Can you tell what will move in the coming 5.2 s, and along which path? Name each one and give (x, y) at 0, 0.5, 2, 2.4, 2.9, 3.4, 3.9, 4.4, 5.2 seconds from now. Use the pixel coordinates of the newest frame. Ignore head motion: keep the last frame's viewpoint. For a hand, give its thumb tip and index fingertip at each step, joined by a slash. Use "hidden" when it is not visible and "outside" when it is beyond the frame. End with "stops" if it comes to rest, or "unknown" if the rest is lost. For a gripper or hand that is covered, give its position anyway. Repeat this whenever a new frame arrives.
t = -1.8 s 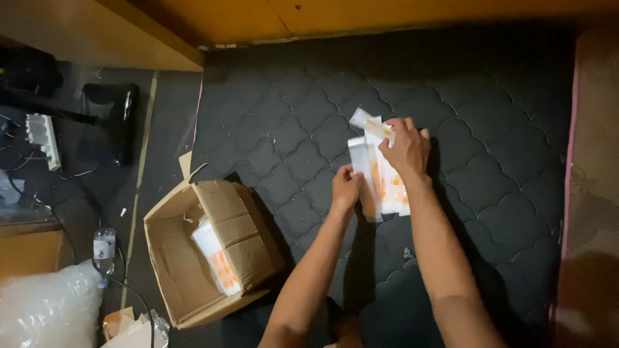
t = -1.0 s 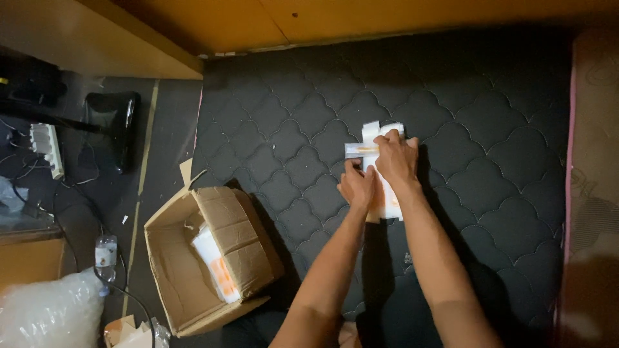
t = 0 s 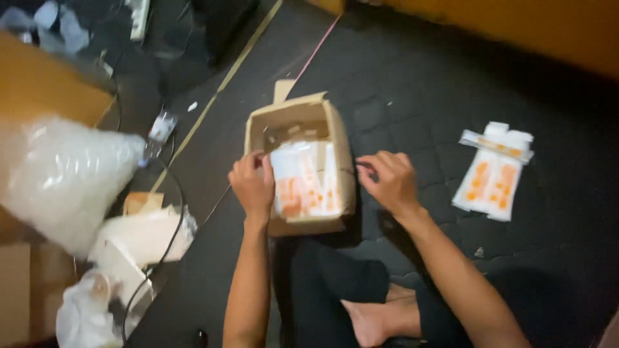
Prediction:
clear plastic sleeve with orange print: hidden hidden (400, 248) (419, 257) (415, 243) (409, 236) (408, 237) (414, 238) (419, 249)
left hand: (267, 157)/(263, 153) (282, 162)/(282, 160) (360, 252)/(370, 247) (399, 263)/(408, 264) (373, 246)/(379, 248) (367, 236)/(376, 241) (366, 238)/(374, 246) (375, 246)/(380, 248) (368, 281)/(406, 248)
right hand: (360, 168)/(360, 163) (316, 159)/(323, 160) (414, 279)/(413, 278) (408, 251)/(391, 242) (466, 238)/(452, 228) (462, 232)/(448, 223) (461, 233)/(447, 224) (469, 229)/(454, 219) (425, 236)/(407, 235)

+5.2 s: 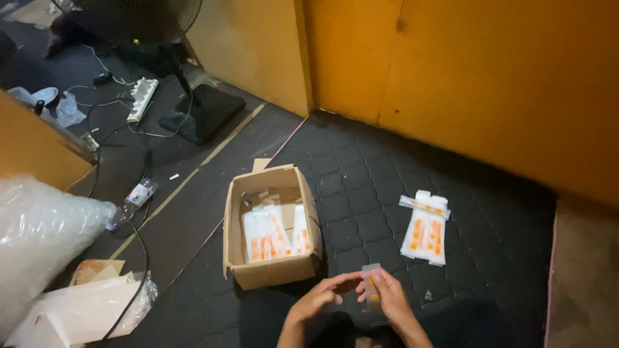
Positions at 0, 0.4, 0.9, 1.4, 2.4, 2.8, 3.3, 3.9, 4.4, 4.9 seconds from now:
clear plastic sleeve with orange print: (372, 288) (370, 293) (365, 302) (365, 299) (368, 302) (374, 288) (376, 289) (369, 283) (377, 284) (376, 283)
left hand: (332, 305)/(360, 278) (362, 280)/(368, 277) (354, 257)/(358, 259) (356, 252)/(360, 251) (358, 253)/(361, 256) (333, 259)/(335, 259) (341, 289)/(342, 287) (322, 286)/(326, 289) (331, 287)/(335, 288) (331, 286)/(335, 288)
right hand: (375, 275)/(362, 277) (371, 280)/(356, 279) (363, 301)/(354, 300) (368, 326)/(358, 326) (370, 325)/(361, 326) (395, 307)/(392, 303) (365, 290)/(357, 287) (396, 282)/(386, 278) (408, 283)/(398, 280) (409, 282)/(399, 280)

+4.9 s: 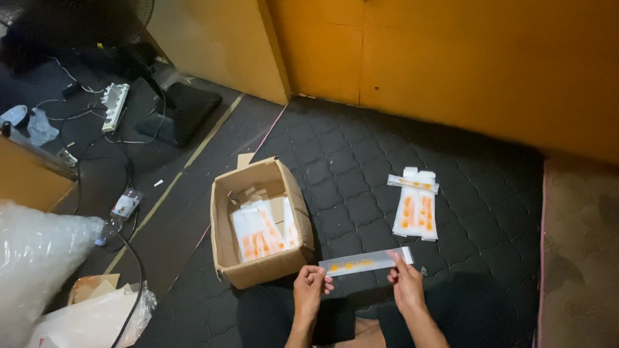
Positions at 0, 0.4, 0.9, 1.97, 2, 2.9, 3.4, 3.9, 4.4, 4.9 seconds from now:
clear plastic sleeve with orange print: (366, 262) (366, 266) (361, 282) (358, 265) (359, 265) (360, 265) (363, 270) (383, 293) (377, 297) (368, 282)
left hand: (321, 270)/(325, 272) (323, 283)/(326, 283) (322, 287)/(326, 264) (348, 224)/(349, 240) (349, 225)/(350, 240) (348, 225)/(351, 239) (352, 238)/(352, 247) (379, 322)/(380, 323) (364, 260)/(367, 258) (357, 239)/(360, 237)
right hand: (398, 258)/(389, 256) (396, 254)/(386, 251) (362, 261)/(354, 262) (366, 302)/(356, 304) (365, 303)/(356, 305) (370, 301)/(368, 316) (373, 310)/(365, 307) (383, 258)/(370, 258) (383, 259)/(369, 262) (377, 268)/(362, 276)

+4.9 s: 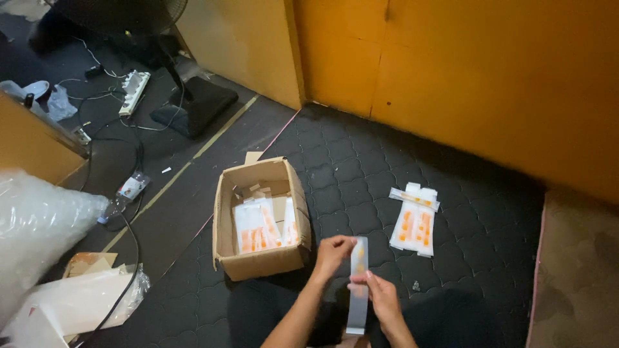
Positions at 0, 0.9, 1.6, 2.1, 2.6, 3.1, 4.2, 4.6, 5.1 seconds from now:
clear plastic sleeve with orange print: (359, 286) (357, 274) (358, 274) (359, 274) (365, 275) (368, 280) (364, 265) stops
left hand: (353, 243)/(356, 242) (353, 226)/(353, 234) (352, 227)/(355, 231) (351, 228)/(354, 231) (322, 253)/(323, 253) (330, 290)/(333, 291) (315, 269)/(316, 272) stops
right hand: (369, 274)/(353, 281) (368, 308)/(353, 319) (368, 308)/(353, 318) (370, 309)/(357, 319) (400, 295)/(404, 294) (340, 283)/(324, 281) (387, 258)/(369, 252) (398, 259)/(382, 253) (397, 259)/(381, 252)

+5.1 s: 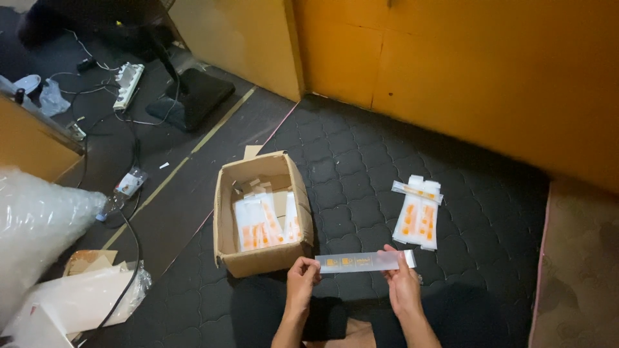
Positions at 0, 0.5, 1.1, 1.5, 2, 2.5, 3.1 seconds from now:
clear plastic sleeve with orange print: (365, 262) (367, 267) (372, 285) (368, 287) (361, 279) (355, 264) (355, 261)
left hand: (316, 265)/(319, 268) (323, 284)/(323, 284) (347, 288)/(349, 270) (359, 258)/(365, 263) (353, 229)/(355, 243) (345, 217)/(349, 224) (343, 216)/(347, 222)
right hand: (403, 254)/(386, 248) (401, 252)/(386, 246) (370, 255)/(357, 261) (367, 261)/(354, 265) (360, 275)/(345, 275) (362, 299)/(349, 298) (367, 306)/(352, 308)

